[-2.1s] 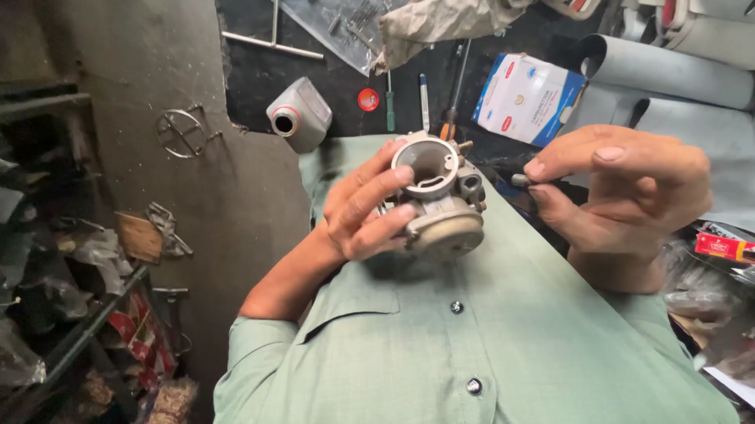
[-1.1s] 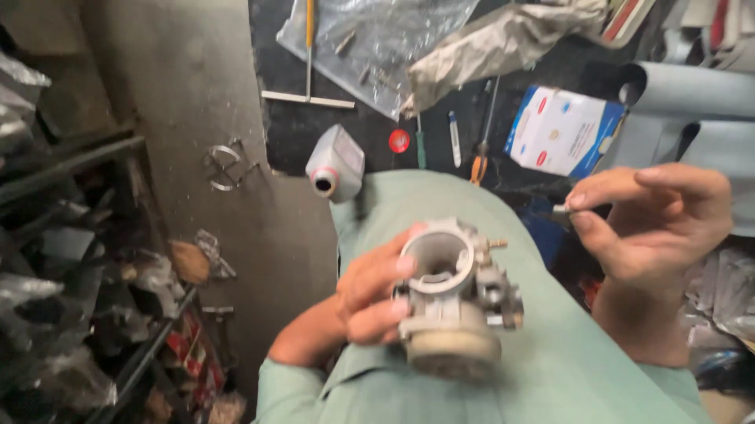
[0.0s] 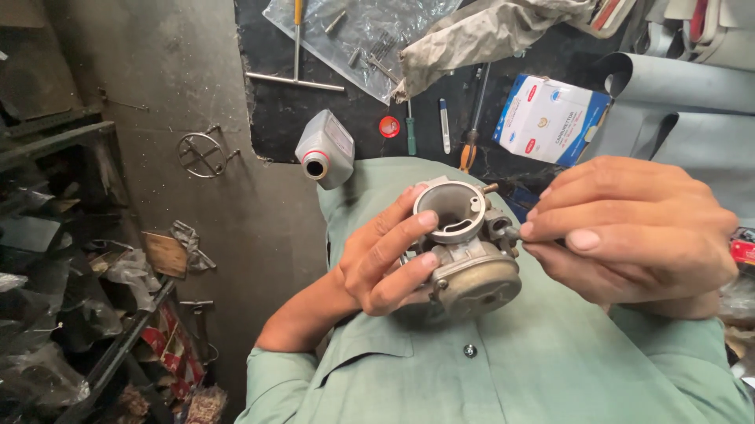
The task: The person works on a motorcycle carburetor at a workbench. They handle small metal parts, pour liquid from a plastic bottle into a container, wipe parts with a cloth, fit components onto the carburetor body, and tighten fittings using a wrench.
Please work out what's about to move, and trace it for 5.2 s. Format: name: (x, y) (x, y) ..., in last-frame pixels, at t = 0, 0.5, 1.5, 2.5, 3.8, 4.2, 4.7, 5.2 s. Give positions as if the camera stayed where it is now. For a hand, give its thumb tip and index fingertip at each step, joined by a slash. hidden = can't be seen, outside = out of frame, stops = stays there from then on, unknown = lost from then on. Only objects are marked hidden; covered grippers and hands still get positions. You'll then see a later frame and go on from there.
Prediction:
metal carburetor body: (462, 247) (463, 250) (466, 257) (462, 252) (341, 216) (393, 233) (407, 243) (400, 253)
green-handled screwdriver: (410, 130) (410, 130) (410, 130) (410, 130) (410, 130) (410, 130) (495, 165) (573, 325)
left hand: (458, 264)/(425, 247) (459, 274)/(422, 255) (459, 281)/(425, 260) (447, 267)/(421, 257) (403, 236)/(287, 226) (386, 248)/(344, 234) (417, 265)/(365, 255) (393, 269)/(368, 263)
right hand: (524, 239)/(581, 214) (499, 245)/(529, 225) (533, 243)/(564, 259) (568, 242)/(593, 255) (440, 83)/(439, 68) (445, 148)/(456, 142) (496, 156)/(513, 143) (629, 297)/(618, 274)

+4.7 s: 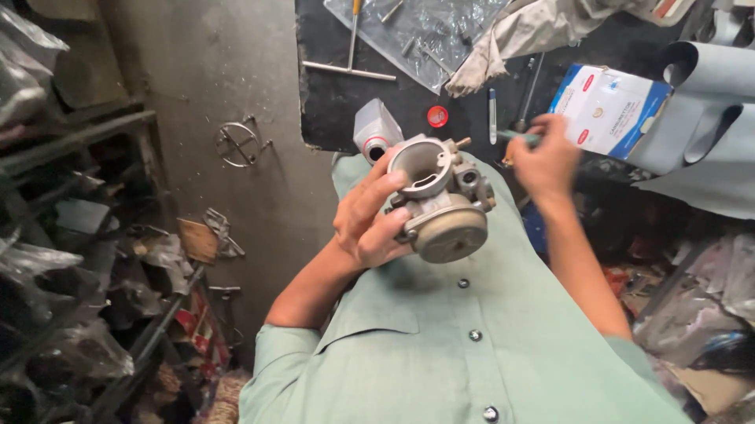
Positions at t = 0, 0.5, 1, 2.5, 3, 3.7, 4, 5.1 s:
metal carburetor body: (439, 198) (432, 207) (437, 212) (434, 187) (449, 175) (463, 158) (453, 145) outside
green-handled screwdriver: (523, 138) (617, 260) (584, 248) (467, 123) stops
dirty beige cloth: (525, 32) (525, 32) (525, 32) (525, 32) (551, 28) (598, 22) stops
small metal cap fitting: hidden (452, 47) (452, 47) (452, 47) (452, 47) (452, 47) (461, 40) (481, 54)
left hand: (447, 224)/(400, 205) (424, 227)/(402, 215) (429, 227)/(404, 220) (471, 224)/(392, 185) (489, 212)/(411, 174) (504, 198)/(425, 156) (495, 185)/(416, 141) (438, 17)/outside
right hand: (521, 135)/(540, 122) (662, 259)/(651, 237) (634, 262)/(605, 273) (498, 83)/(529, 52) (527, 41)/(531, 37) (489, 39)/(496, 32) (458, 40)/(468, 33) (498, 22)/(486, 24)

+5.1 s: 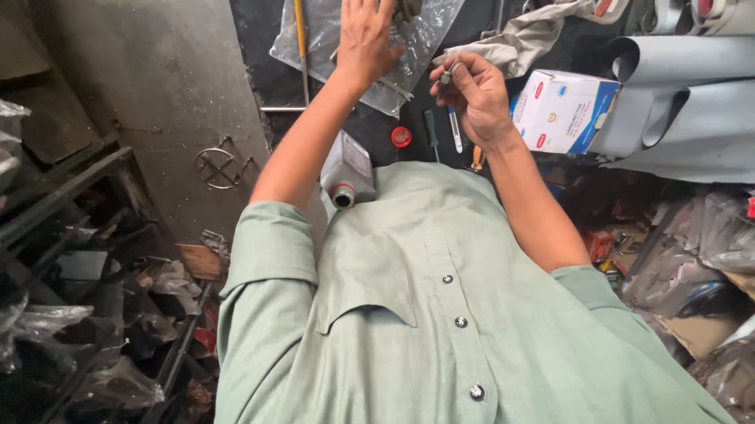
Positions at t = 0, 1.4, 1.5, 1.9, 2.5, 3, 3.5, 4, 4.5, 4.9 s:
metal carburetor body: (405, 9) (432, 34) stops
dirty beige cloth: (523, 39) (523, 39) (523, 39) (588, 33) (530, 173) (520, 207) (514, 222) (551, 254) (567, 275) (545, 178)
small coil spring: hidden (557, 159) (551, 161) (506, 147) (513, 197) (504, 218) (516, 253) (531, 245) (545, 256) (535, 256)
small metal cap fitting: (447, 77) (554, 131) (548, 132) (541, 44) hidden hidden hidden hidden hidden hidden
left hand: (400, 46)/outside (549, 178)/(546, 162) (546, 177)/(543, 166) (495, 152)/(497, 156) (501, 189)/(503, 184) (493, 225)/(488, 221) (489, 256)/(506, 252) (522, 258)/(528, 255) (525, 258)/(533, 256) (512, 252)/(517, 253)
right hand: (458, 66)/(447, 67) (564, 155)/(563, 145) (562, 156)/(559, 143) (535, 79)/(541, 70) (525, 197)/(528, 187) (506, 218)/(510, 211) (532, 203)/(520, 202) (535, 244)/(536, 235) (608, 231)/(591, 228) (618, 146)/(621, 141)

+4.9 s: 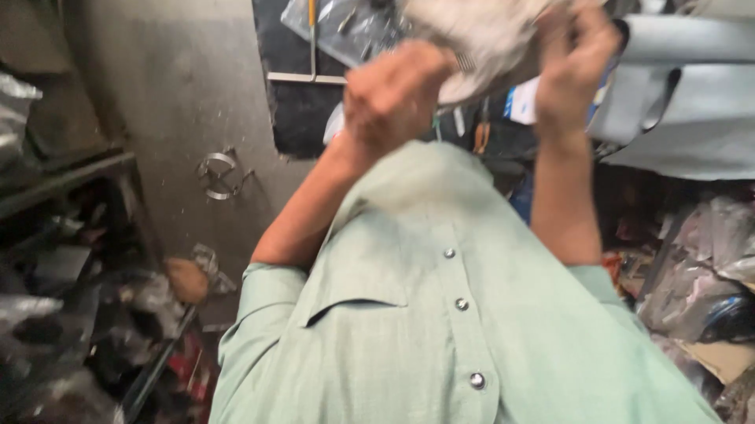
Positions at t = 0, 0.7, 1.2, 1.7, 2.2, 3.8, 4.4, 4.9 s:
dirty beige cloth: (484, 35) (335, 219) stops
small coil spring: (464, 61) (293, 95) (307, 90) (312, 97) hidden hidden hidden hidden
gray plastic oil bottle: (335, 125) (335, 125) (335, 125) (322, 131) (320, 132) (385, 165) (385, 168) (383, 179)
red bottle cap: hidden (406, 89) (387, 85) (348, 122) (340, 128) (485, 137) (484, 128) (487, 155)
left hand: (442, 65)/(444, 55) (288, 100)/(300, 103) (303, 94)/(312, 101) (310, 103)/(312, 104) (321, 89)/(334, 90) (373, 64)/(388, 67) (374, 69)/(388, 78) (385, 93)/(381, 82)
right hand: (556, 16)/(562, 22) (399, 105)/(410, 71) (385, 100)/(391, 67) (363, 129)/(342, 108) (361, 133)/(333, 117) (553, 124)/(521, 111) (553, 109)/(522, 92) (502, 137)/(491, 99)

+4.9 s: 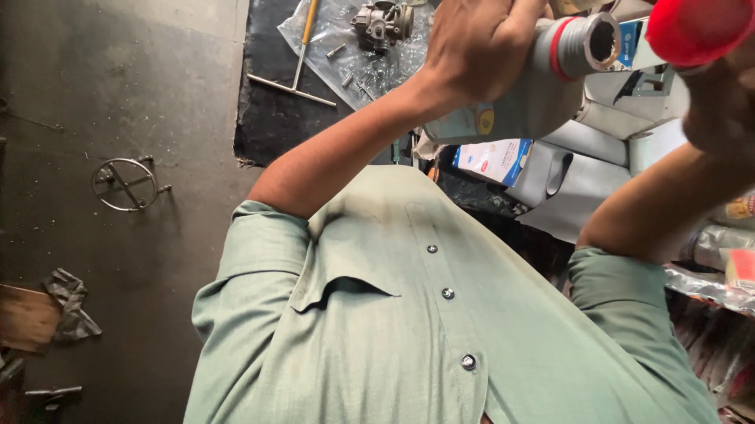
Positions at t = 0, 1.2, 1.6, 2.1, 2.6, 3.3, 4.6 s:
gray plastic oil bottle: (519, 92) (492, 94) (485, 96) (479, 98) (462, 94) (461, 64) (371, 89)
red bottle cap: (698, 24) (597, 85) (591, 74) (538, 82) (519, 86) (512, 65) (396, 91)
left hand: (538, 18)/(536, 9) outside/(504, 20) (501, 18)/(499, 23) (498, 27)/(495, 31) (485, 31)/(478, 36) (473, 21)/(472, 21) (360, 54)/(367, 65)
right hand: (660, 46)/(657, 16) (599, 123)/(608, 42) (580, 97)/(632, 36) (547, 101)/(546, 70) (510, 112)/(529, 61) (492, 93)/(512, 30) (394, 112)/(416, 83)

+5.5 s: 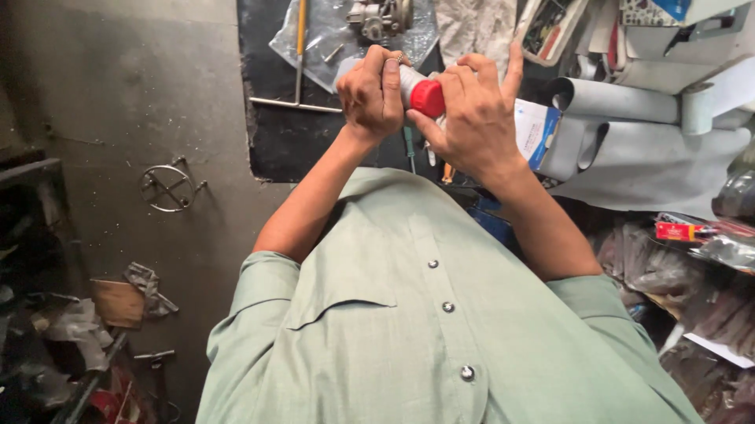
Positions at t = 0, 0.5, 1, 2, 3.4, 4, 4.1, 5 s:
small coil spring: hidden outside outside (410, 20) (419, 32) stops
gray plastic oil bottle: (405, 85) outside outside hidden hidden hidden hidden hidden
red bottle cap: (428, 98) outside hidden hidden hidden hidden hidden hidden
left hand: (391, 63)/(398, 69) outside outside outside/(416, 8) (415, 25)/(413, 28) (418, 25)/(412, 37) (423, 25)/(416, 24) (420, 32)/(417, 33)
right hand: (415, 125)/(439, 88) outside outside (475, 42)/(497, 2) (429, 38)/(445, 16) (429, 38)/(442, 17) (431, 40)/(445, 16) (425, 39)/(435, 17)

